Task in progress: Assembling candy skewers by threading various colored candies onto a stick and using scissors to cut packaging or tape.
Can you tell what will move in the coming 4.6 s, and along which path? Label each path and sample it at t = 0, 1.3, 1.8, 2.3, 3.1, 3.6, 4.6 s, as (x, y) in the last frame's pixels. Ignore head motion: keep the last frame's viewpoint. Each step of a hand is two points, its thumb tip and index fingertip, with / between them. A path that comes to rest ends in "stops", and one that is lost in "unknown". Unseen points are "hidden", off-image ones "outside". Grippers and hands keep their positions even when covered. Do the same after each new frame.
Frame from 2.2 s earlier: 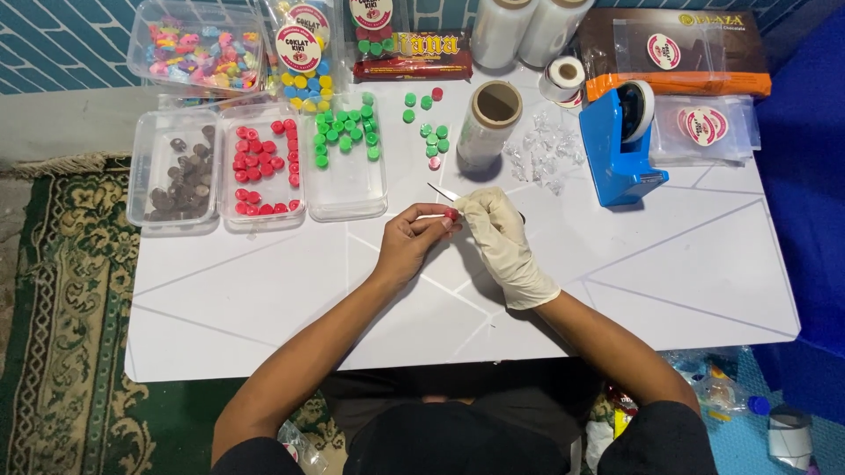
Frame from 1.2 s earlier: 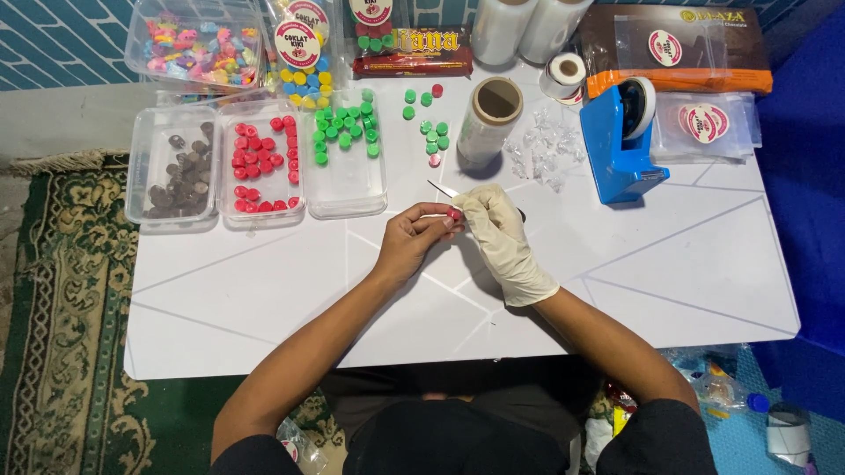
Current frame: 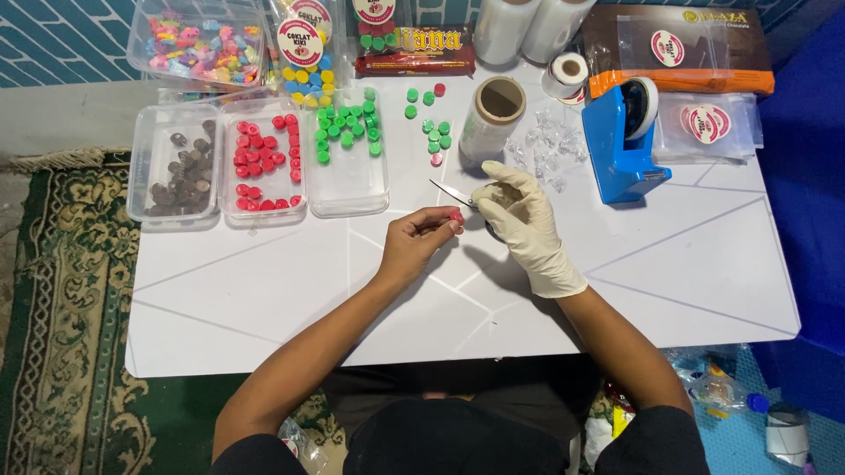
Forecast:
left hand: (460, 224)/(458, 209) (459, 229)/(454, 205) (453, 224)/(450, 207) (455, 224)/(456, 212) (459, 228)/(460, 212) (455, 223)/(456, 209) (444, 215)/(447, 203)
right hand: (474, 205)/(485, 166) (469, 208)/(473, 187) (470, 209)/(475, 193) stops

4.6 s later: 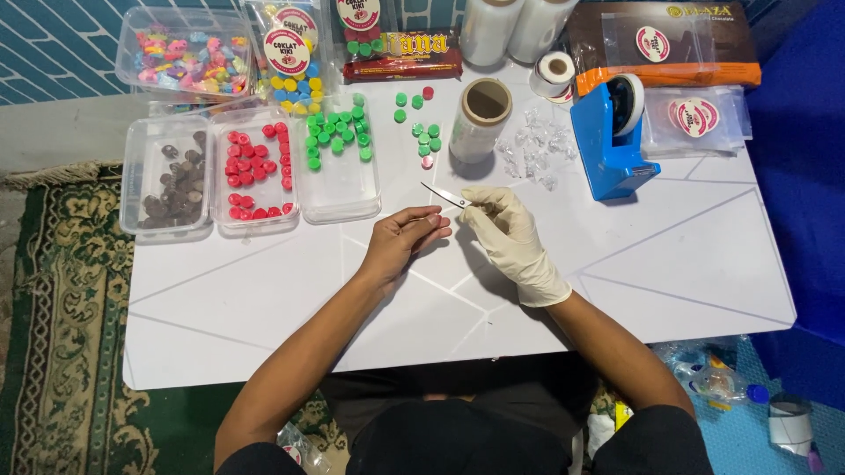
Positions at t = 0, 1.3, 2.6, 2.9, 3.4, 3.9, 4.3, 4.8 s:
small round red candy: (440, 222) (426, 200) stops
left hand: (436, 218)/(438, 206) (569, 252)/(558, 224) (585, 266)/(589, 254) (527, 185)/(546, 167) (540, 191)/(538, 183) (540, 207)/(541, 205) (504, 174)/(503, 176) (504, 174)/(501, 169)
right hand: (463, 212)/(465, 196) (475, 185)/(522, 119) (554, 168)/(564, 119) (535, 187)/(590, 117) (614, 213)/(531, 140) (592, 196)/(544, 141) (581, 227)/(506, 156) (515, 156)/(521, 127)

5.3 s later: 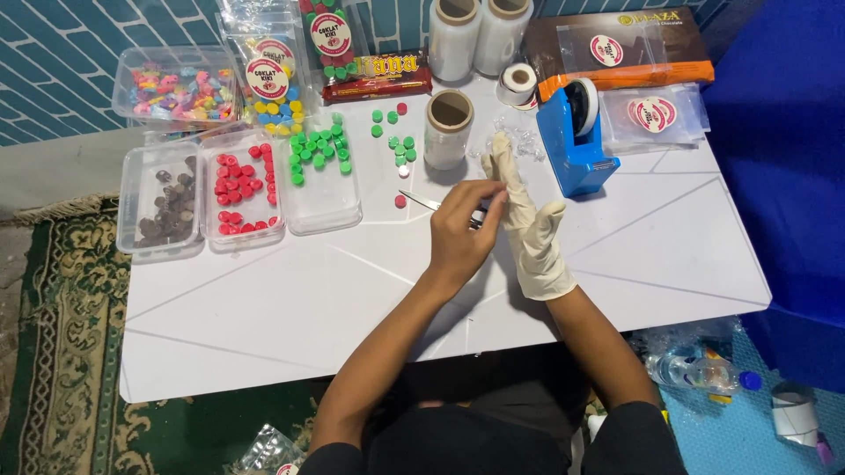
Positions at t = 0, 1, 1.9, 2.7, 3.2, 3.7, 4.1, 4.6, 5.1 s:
left hand: (507, 194)/(505, 189) (501, 199)/(506, 190) (475, 177)/(471, 164) (463, 183)/(449, 205) (465, 194)/(464, 202) (483, 200)/(477, 205) (530, 225)/(526, 209) (566, 305)/(563, 300) (482, 216)/(491, 195)
right hand: (530, 185)/(496, 140) (564, 187)/(517, 140) (500, 190)/(470, 157) (445, 244)/(452, 181) (454, 229)/(452, 177) (477, 198)/(462, 160) (472, 196)/(505, 134) (462, 198)/(519, 130) (520, 178)/(547, 136)

